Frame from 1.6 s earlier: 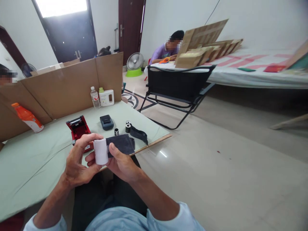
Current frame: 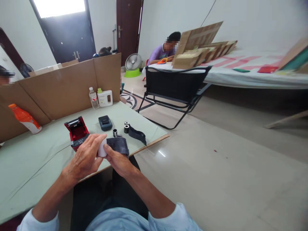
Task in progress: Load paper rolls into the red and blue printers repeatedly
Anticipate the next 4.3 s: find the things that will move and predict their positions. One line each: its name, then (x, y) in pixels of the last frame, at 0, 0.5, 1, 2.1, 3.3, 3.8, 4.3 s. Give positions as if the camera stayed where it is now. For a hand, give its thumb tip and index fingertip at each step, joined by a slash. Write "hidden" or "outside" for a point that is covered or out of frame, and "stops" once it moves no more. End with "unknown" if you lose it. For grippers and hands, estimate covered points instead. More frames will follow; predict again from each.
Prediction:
large white paper roll with black tail: (103, 148) (101, 156) (101, 157) (102, 154) (103, 164) stops
left hand: (99, 152)/(109, 137) (101, 158)/(109, 143) (102, 164)/(99, 141) (99, 156)/(108, 146) (102, 167)/(107, 157) (103, 168)/(109, 158) (104, 169)/(110, 158)
right hand: (104, 143)/(94, 147) (104, 149)/(92, 156) (105, 149)/(88, 157) (101, 149)/(97, 145) (105, 158)/(95, 165) (105, 159)/(94, 167) (106, 160)/(96, 164)

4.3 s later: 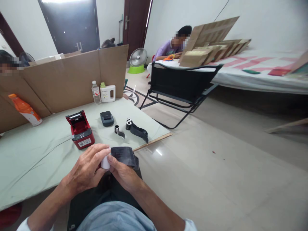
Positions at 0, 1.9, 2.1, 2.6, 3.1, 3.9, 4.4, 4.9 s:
large white paper roll with black tail: (106, 160) (107, 151) (102, 149) (89, 148) (79, 131) stops
left hand: (106, 163)/(113, 152) (105, 156)/(111, 142) (101, 153)/(105, 142) (88, 149)/(91, 147) (78, 134)/(80, 130) (82, 134)/(82, 133) (83, 133)/(82, 132) unknown
right hand: (108, 154)/(97, 158) (105, 150)/(103, 149) (100, 149)/(99, 148) (90, 147)/(91, 144) (80, 124)/(81, 124) (79, 117)/(83, 121) (79, 116)/(83, 120) (78, 117)/(81, 121)

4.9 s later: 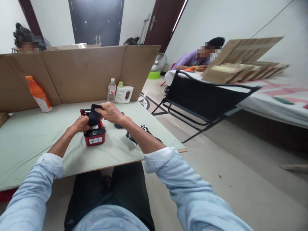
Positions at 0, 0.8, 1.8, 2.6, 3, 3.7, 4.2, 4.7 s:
large white paper roll with black tail: (94, 124) (94, 127) (95, 134) (95, 137) (96, 137) (67, 138) (64, 134) hidden
red and black printer: (94, 135) (94, 135) (94, 130) (94, 130) (94, 130) (66, 132) (66, 128) (66, 128)
right hand: (94, 110)/(96, 115) (98, 123)/(96, 126) (101, 143)/(93, 138) (100, 139)/(99, 124) (99, 142)/(100, 127) (74, 142)/(75, 128) (92, 150)/(91, 147) (105, 142)/(105, 143)

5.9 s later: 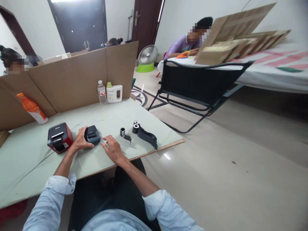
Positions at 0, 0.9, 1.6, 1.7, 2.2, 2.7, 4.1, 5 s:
left hand: (93, 145)/(88, 126) (93, 146)/(88, 135) (92, 146)/(90, 137) (92, 146)/(90, 138) (84, 139)/(87, 137) (86, 136)/(86, 132) (87, 136)/(88, 128) (87, 133)/(87, 127)
right hand: (102, 142)/(101, 140) (97, 144)/(97, 135) stops

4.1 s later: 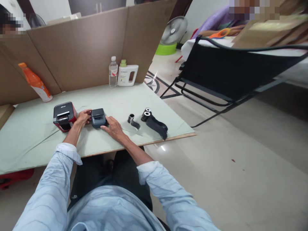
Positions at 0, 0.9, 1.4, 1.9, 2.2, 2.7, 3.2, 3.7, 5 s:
small black paper roll: (131, 119) (131, 119) (131, 119) (131, 119) (131, 119) (131, 119) (131, 119) (129, 116) (120, 129)
thin paper roll with black and white tail: hidden hidden (96, 115) (96, 115) (96, 113) (96, 113) (99, 105) (118, 107) (126, 120)
left hand: (91, 118)/(92, 109) (92, 114)/(92, 108) (92, 106)/(92, 109) (97, 118)/(96, 112) (95, 115)/(95, 113) (93, 114)/(97, 113) (98, 105)/(99, 103) (116, 107)/(117, 107) (118, 129)/(122, 123)
right hand: (101, 125)/(102, 118) (101, 126)/(102, 118) (101, 126)/(102, 118) (101, 126)/(101, 118) (100, 126)/(102, 117) (100, 126)/(102, 116) (104, 123)/(105, 115) (131, 119)/(129, 120) (124, 130)/(120, 131)

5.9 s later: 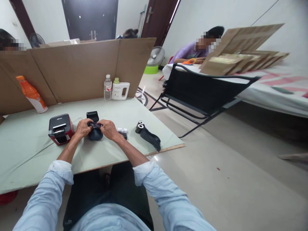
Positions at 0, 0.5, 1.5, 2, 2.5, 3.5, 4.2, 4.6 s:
left hand: (91, 127)/(94, 123) (91, 127)/(94, 125) (91, 125)/(93, 124) (89, 128)/(94, 127) (87, 122)/(85, 112) (94, 141)/(91, 125) (93, 142)/(90, 124) (93, 141)/(90, 122)
right hand: (101, 126)/(94, 125) (100, 124)/(95, 124) (98, 123)/(93, 123) (97, 127)/(93, 127) (98, 133)/(93, 131) (96, 140)/(97, 124) stops

